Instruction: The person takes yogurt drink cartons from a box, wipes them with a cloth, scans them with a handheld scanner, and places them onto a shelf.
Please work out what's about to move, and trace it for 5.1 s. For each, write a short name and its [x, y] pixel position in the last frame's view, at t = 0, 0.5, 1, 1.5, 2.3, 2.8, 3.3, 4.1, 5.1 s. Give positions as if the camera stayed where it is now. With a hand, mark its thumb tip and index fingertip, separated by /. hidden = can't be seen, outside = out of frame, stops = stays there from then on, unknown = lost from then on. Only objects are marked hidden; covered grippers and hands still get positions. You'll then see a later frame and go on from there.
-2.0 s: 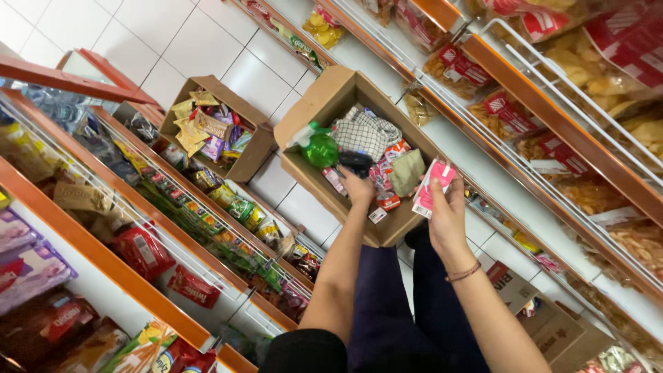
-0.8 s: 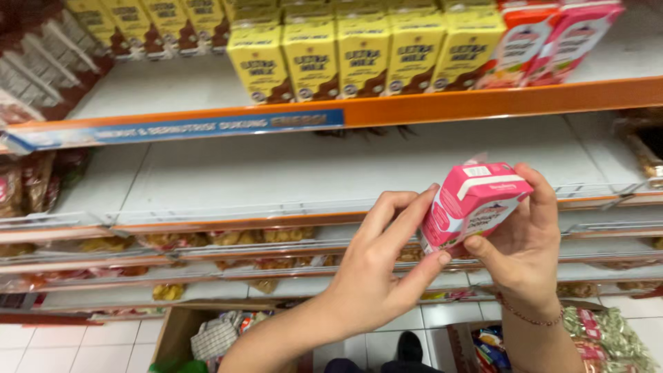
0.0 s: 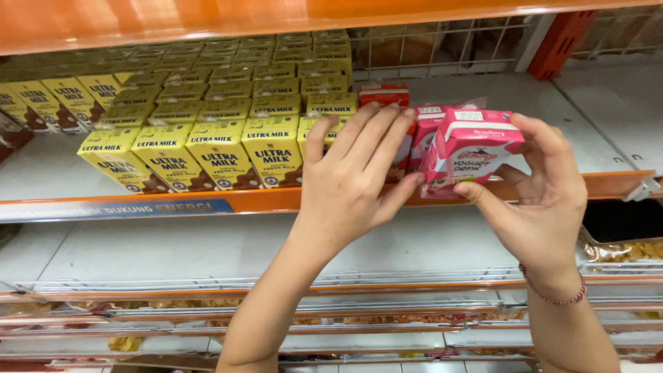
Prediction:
pink strawberry yogurt drink carton: [471, 152] [465, 139] [453, 140] [454, 143] hidden hidden hidden hidden hidden
left hand: [418, 175]/[409, 113] [421, 170]/[413, 113] [406, 165]/[409, 119] [403, 165]/[407, 127] outside outside outside outside outside
right hand: [459, 185]/[511, 119] [455, 165]/[497, 103] [449, 166]/[481, 107] [446, 168]/[480, 104] outside/[339, 371] outside outside outside outside

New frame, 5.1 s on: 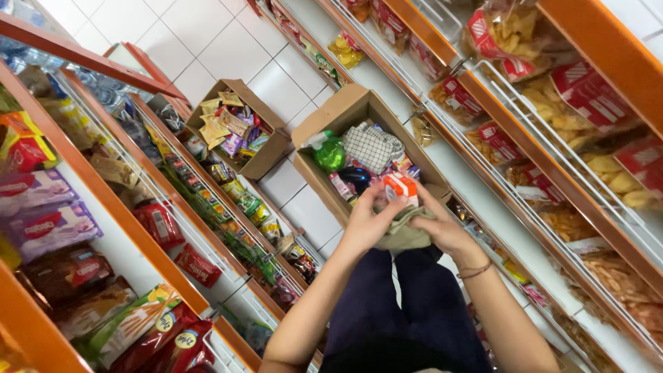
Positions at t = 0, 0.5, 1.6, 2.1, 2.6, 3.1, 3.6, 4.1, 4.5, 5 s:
orange mixed fruit yogurt drink carton: [400, 190] [440, 182] [471, 236] [483, 226] [448, 254] [428, 249] [477, 212] [467, 169] [450, 171] [434, 158]
olive green cloth: [404, 232] [427, 243] [434, 241] [399, 274] [399, 271] [408, 240] [435, 254] [408, 185] [402, 189] [402, 189]
white checkered cloth: [371, 146] [371, 146] [371, 146] [371, 146] [371, 146] [371, 146] [371, 146] [371, 146] [375, 136] [371, 129]
left hand: [405, 204]/[395, 182] [425, 244]/[409, 218] [432, 249]/[418, 197] [403, 274]/[414, 249] [406, 273]/[413, 238] [430, 245]/[415, 196] [436, 267]/[443, 240] [419, 197]/[401, 175] [387, 161]/[369, 168] [377, 143]/[373, 147]
right hand: [412, 223]/[407, 177] [462, 179]/[433, 162] [478, 205]/[444, 177] [489, 200]/[484, 174] [435, 245]/[441, 204] [434, 251]/[419, 200] [507, 200]/[447, 172] [491, 173]/[460, 162] [458, 181]/[446, 173] [451, 162]/[431, 157]

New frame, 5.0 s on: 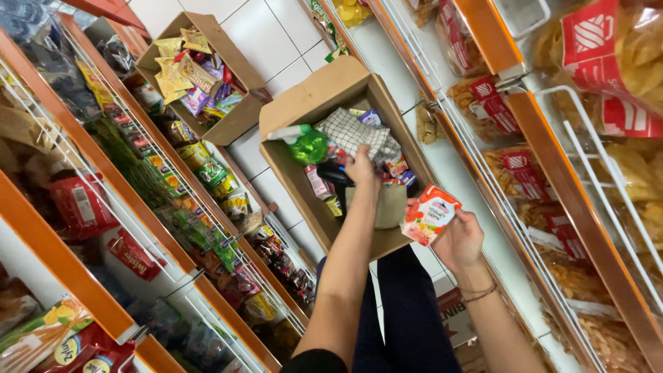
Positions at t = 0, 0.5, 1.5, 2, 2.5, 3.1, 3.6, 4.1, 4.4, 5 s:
orange mixed fruit yogurt drink carton: [431, 216] hidden hidden [425, 326] [453, 231] [432, 215] [421, 210] [425, 207] [437, 210] [441, 225]
white checkered cloth: [358, 135] [403, 261] outside [347, 368] [378, 151] [379, 160] stops
black handheld barcode scanner: [334, 176] [334, 176] [334, 176] [334, 176] [334, 176] [344, 179] [341, 176] [343, 191] [386, 298] [355, 193]
left hand: [366, 143]/[361, 145] [418, 271]/[405, 210] outside [358, 350]/[357, 300] [394, 173]/[369, 143] [352, 195]/[328, 186] [357, 180]/[318, 177] [366, 210]/[357, 193] [382, 329]/[389, 294] [366, 216]/[349, 191]
right hand: [452, 207]/[427, 191] [419, 238]/[409, 202] [408, 343]/[385, 268] [363, 331]/[455, 312] [420, 233]/[459, 215] [405, 221]/[435, 201] [398, 215]/[425, 195] [426, 205]/[431, 186] [441, 206]/[438, 186] [436, 221]/[453, 203]

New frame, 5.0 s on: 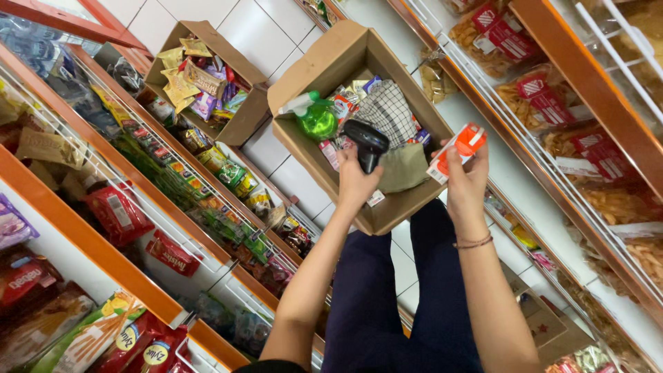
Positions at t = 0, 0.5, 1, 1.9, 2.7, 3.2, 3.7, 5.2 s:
orange mixed fruit yogurt drink carton: [457, 152] [456, 181] outside hidden hidden hidden hidden hidden
black handheld barcode scanner: [366, 142] [369, 155] stops
left hand: [381, 167]/[360, 146] [401, 151]/[369, 121] outside unknown
right hand: [451, 148]/[465, 128] [470, 185]/[462, 156] outside unknown

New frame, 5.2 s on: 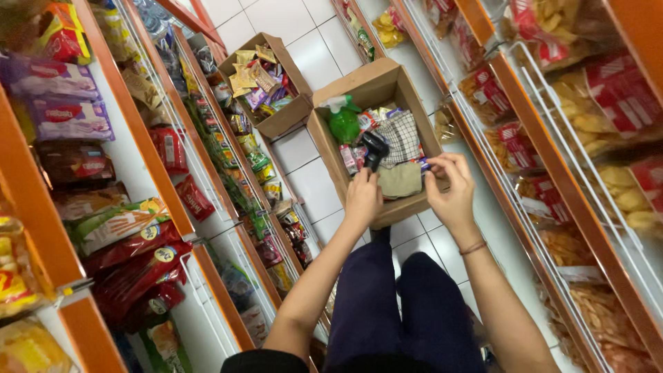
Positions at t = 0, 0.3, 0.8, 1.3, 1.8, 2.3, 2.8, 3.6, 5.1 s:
orange mixed fruit yogurt drink carton: [367, 122] [367, 122] [370, 126] [373, 129] [374, 123] [422, 143] [604, 284] hidden hidden
left hand: [378, 189]/[377, 176] [372, 139]/[371, 134] [377, 131]/[375, 129] [369, 139]/[372, 122] [372, 138]/[374, 116] [420, 156]/[413, 123] [549, 293]/[593, 233] unknown
right hand: [429, 173]/[430, 162] [404, 163]/[402, 153] [403, 161]/[401, 152] [396, 152]/[395, 141] [393, 151]/[394, 129] [418, 163]/[430, 141] [555, 286]/[601, 247] unknown

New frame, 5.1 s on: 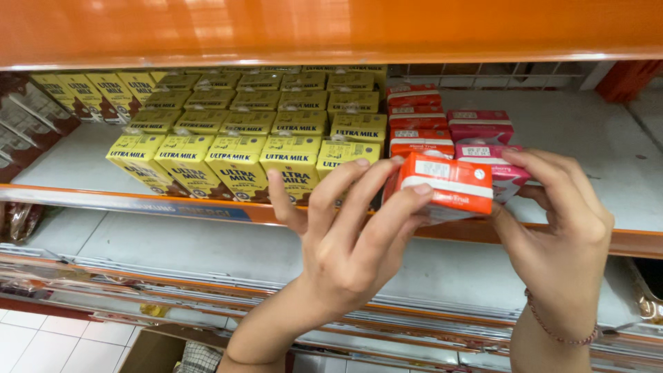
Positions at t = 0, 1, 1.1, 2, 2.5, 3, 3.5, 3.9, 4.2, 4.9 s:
orange mixed fruit yogurt drink carton: [443, 189] [433, 167] [433, 167] [437, 170] [434, 223] hidden hidden hidden hidden hidden
left hand: [418, 204]/[420, 186] [428, 186]/[407, 142] [428, 186]/[407, 142] [418, 194]/[422, 160] [317, 316]/[315, 312] outside outside outside outside outside/[188, 371]
right hand: [487, 198]/[508, 147] [480, 190]/[521, 141] [480, 190]/[520, 141] [478, 188]/[529, 142] [396, 304]/[424, 303] [203, 362]/[198, 350] [196, 357]/[190, 352] [217, 371]/[212, 367] [217, 372]/[212, 368] [219, 366]/[220, 368]

